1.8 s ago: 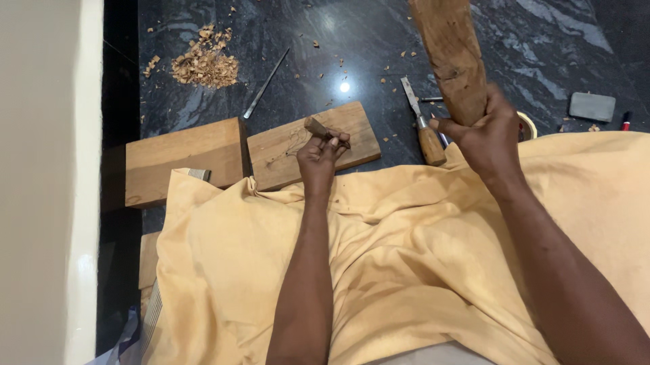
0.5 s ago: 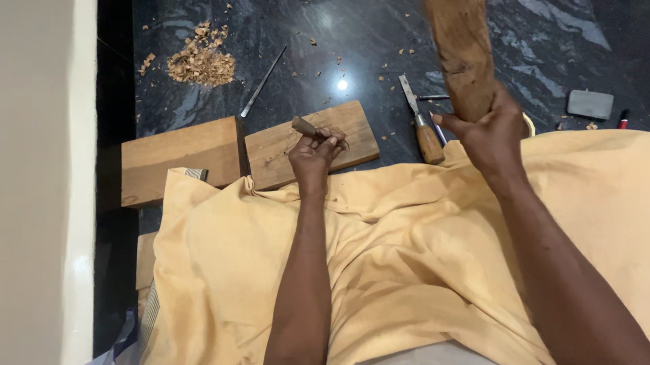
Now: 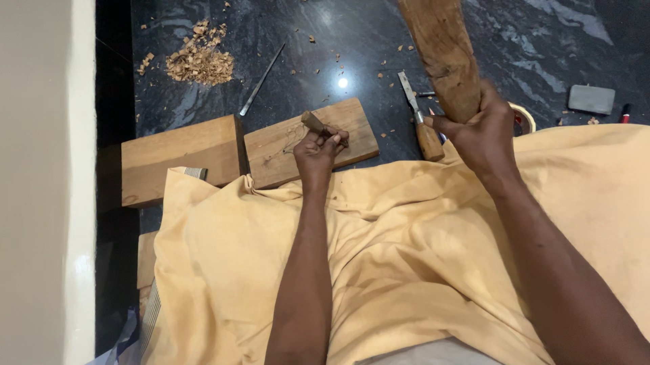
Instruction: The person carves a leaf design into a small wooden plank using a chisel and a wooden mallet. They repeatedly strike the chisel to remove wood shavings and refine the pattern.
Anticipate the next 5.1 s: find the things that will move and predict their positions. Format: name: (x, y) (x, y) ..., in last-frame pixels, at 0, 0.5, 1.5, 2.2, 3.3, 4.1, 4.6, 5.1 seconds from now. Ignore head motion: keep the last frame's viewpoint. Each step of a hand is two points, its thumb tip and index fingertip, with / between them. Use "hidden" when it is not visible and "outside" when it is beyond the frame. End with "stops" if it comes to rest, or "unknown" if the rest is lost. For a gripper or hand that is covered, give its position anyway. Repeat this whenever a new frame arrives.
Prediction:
wooden mallet: (445, 56) (440, 52) (445, 51) (445, 47) (428, 62) (409, 74) (382, 95) (361, 61)
small carving chisel with dark wooden handle: (322, 129) (323, 129) (321, 135) (327, 130) (325, 133) (324, 138) (274, 105) (284, 112)
small wooden plank with leaf design: (311, 143) (311, 143) (311, 143) (311, 143) (311, 143) (311, 143) (308, 137) (305, 131)
left hand: (337, 135)/(337, 131) (338, 135)/(339, 129) (336, 138)/(333, 133) (341, 136)/(340, 130) (340, 138)/(340, 132) (335, 136)/(338, 132) (276, 112)/(279, 111) (280, 123)/(285, 120)
right hand: (429, 119)/(457, 91) (423, 111)/(454, 78) (424, 108)/(453, 76) (419, 99)/(451, 65) (426, 113)/(452, 89) (409, 132)/(429, 98) (362, 138)/(379, 131) (353, 103)/(370, 87)

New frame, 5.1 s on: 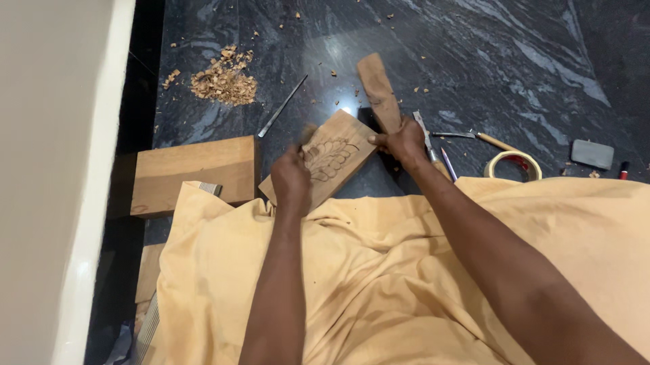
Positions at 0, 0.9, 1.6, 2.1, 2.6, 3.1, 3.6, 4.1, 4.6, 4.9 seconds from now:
wooden mallet: (382, 99) (494, 139) (539, 47) (421, 52) (476, 99) (475, 93) (411, 73) (497, 99) (472, 110) (538, 41)
small carving chisel with dark wooden handle: (304, 142) (357, 121) (359, 122) (358, 129) (345, 123) (351, 125) (360, 133) (337, 127) (343, 125) (355, 127)
left hand: (299, 153)/(303, 150) (365, 138)/(366, 134) (364, 138)/(364, 138) (361, 141)/(363, 138) (359, 139)/(358, 134) (359, 140)/(361, 137) (360, 141)/(363, 138) (349, 141)/(351, 136) (355, 139)/(356, 134) (357, 141)/(360, 140)
right hand: (372, 138)/(389, 124) (458, 183)/(480, 180) (481, 103)/(525, 76) (428, 110)/(449, 82) (458, 154)/(488, 132) (453, 145)/(487, 123) (426, 116)/(449, 91) (464, 155)/(491, 141) (451, 160)/(478, 145) (474, 62)/(504, 54)

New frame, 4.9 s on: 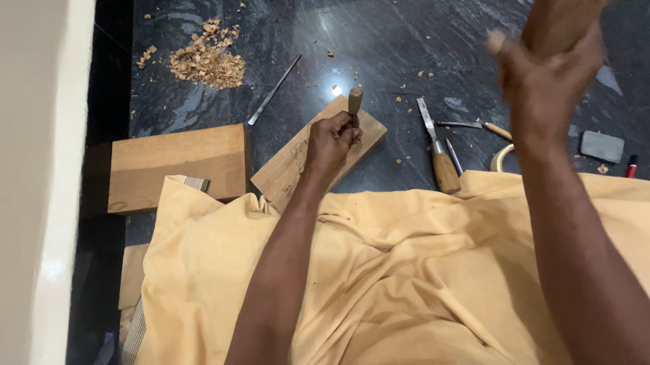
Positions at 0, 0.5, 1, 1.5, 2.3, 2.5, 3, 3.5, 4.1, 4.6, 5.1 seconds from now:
wooden mallet: (561, 22) (467, 78) (462, 93) (481, 69) (472, 76) (484, 101) (472, 102) (464, 106) (376, 63) (430, 141) (397, 133)
small carving chisel with dark wooden handle: (353, 114) (319, 116) (336, 114) (342, 112) (323, 113) (328, 114) (337, 118) (339, 119) (348, 128) (276, 109) (291, 124)
left hand: (356, 128)/(359, 127) (337, 124)/(337, 118) (347, 128)/(350, 124) (348, 126)/(354, 124) (339, 121)/(340, 115) (340, 124)/(344, 120) (346, 128)/(352, 125) (350, 129)/(356, 128) (355, 137)/(359, 135) (296, 116)/(298, 114) (291, 133)/(293, 134)
right hand: (488, 45)/(521, 37) (445, 136)/(477, 109) (446, 147)/(476, 126) (448, 129)/(482, 104) (450, 139)/(481, 108) (458, 157)/(488, 139) (449, 157)/(477, 136) (444, 159)/(472, 135) (415, 91)/(429, 75) (415, 187)/(427, 175) (374, 168)/(373, 163)

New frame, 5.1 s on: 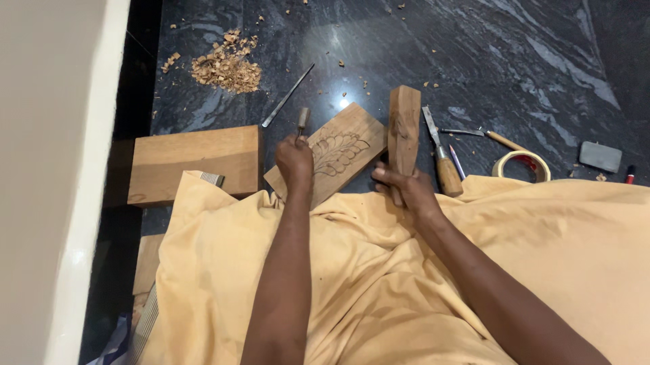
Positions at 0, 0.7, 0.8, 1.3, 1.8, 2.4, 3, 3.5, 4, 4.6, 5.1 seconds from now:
wooden mallet: (403, 140) (409, 124) (408, 124) (401, 114) (396, 137) (392, 143) (350, 75) (418, 125) (424, 119) (484, 158) (503, 138)
small carving chisel with dark wooden handle: (301, 129) (315, 134) (315, 134) (318, 153) (305, 155) (309, 157) (341, 156) (336, 130) (303, 109) (389, 113) (387, 116)
small wooden plank with leaf design: (330, 156) (339, 150) (341, 150) (341, 155) (343, 151) (344, 153) (338, 153) (339, 153) (330, 157) stops
left hand: (301, 138)/(302, 139) (311, 145)/(311, 135) (313, 146)/(313, 136) (319, 162)/(321, 159) (310, 167)/(318, 164) (313, 169)/(321, 166) (341, 170)/(342, 169) (327, 136)/(334, 131) (312, 120)/(318, 118) (384, 128)/(389, 128) (379, 130)/(386, 131)
right hand: (379, 173)/(379, 169) (385, 147)/(385, 142) (385, 149)/(385, 143) (381, 147)/(379, 134) (370, 181)/(379, 167) (371, 185)/(375, 173) (354, 122)/(365, 97) (396, 164)/(415, 162) (401, 164)/(412, 151) (456, 204)/(465, 194) (466, 187)/(485, 179)

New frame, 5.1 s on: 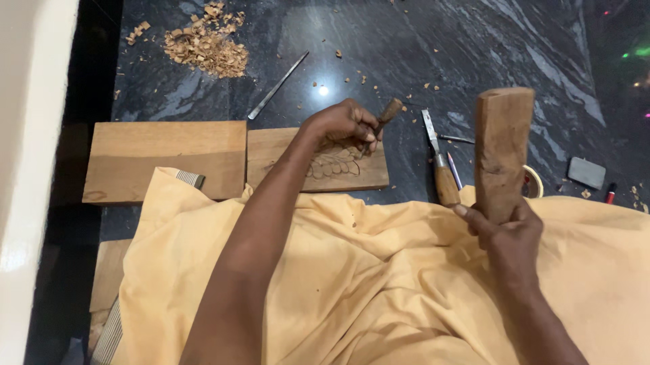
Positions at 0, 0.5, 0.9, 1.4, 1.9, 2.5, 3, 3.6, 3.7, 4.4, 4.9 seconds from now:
wooden mallet: (502, 162) (443, 119) (478, 117) (500, 142) (462, 157) (462, 158) (476, 154) (475, 148) (476, 148) (523, 105) (498, 113)
small carving chisel with dark wooden handle: (381, 124) (385, 132) (383, 139) (363, 103) (330, 124) (358, 123) (374, 162) (377, 158) stops
left hand: (372, 138)/(379, 139) (375, 146)/(382, 146) (373, 151)/(380, 151) (373, 114)/(374, 116) (348, 127)/(342, 110) (385, 119)/(374, 111) (419, 149)/(417, 123) (418, 140)/(410, 118) (416, 140)/(409, 117) (410, 143)/(411, 127) (412, 141)/(409, 124)
right hand: (460, 208)/(480, 201) (489, 122)/(479, 106) (458, 174)/(496, 128) (469, 187)/(490, 168) (444, 202)/(460, 175) (442, 202)/(453, 186) (454, 194)/(463, 187) (454, 190)/(467, 182) (455, 190)/(467, 181) (473, 168)/(513, 137) (469, 171)/(497, 141)

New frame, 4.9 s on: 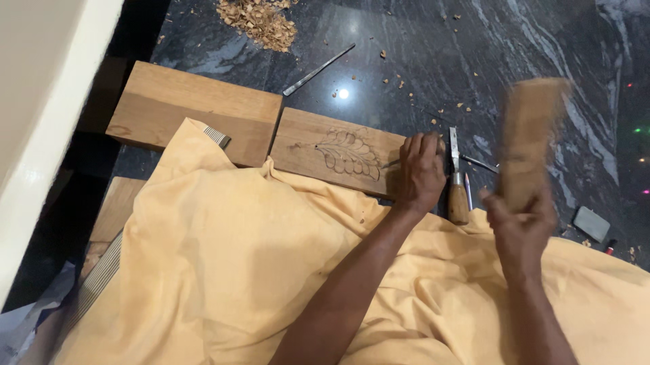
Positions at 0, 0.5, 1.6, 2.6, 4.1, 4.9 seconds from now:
wooden mallet: (528, 147) (487, 159) (472, 168) (541, 169) (571, 172) (561, 187)
small carving chisel with dark wooden handle: (399, 161) (395, 156) (400, 165) (405, 174) (406, 171) (412, 182)
left hand: (437, 155)/(439, 138) (422, 147)/(424, 138) (435, 160)/(440, 139) (446, 172)/(449, 150) (440, 172)/(447, 158) (457, 185)/(463, 173)
right hand: (487, 194)/(520, 173) (468, 204)/(504, 175) (476, 206)/(497, 184) (492, 204)/(521, 188) (510, 209)/(550, 198) (511, 215)/(522, 210)

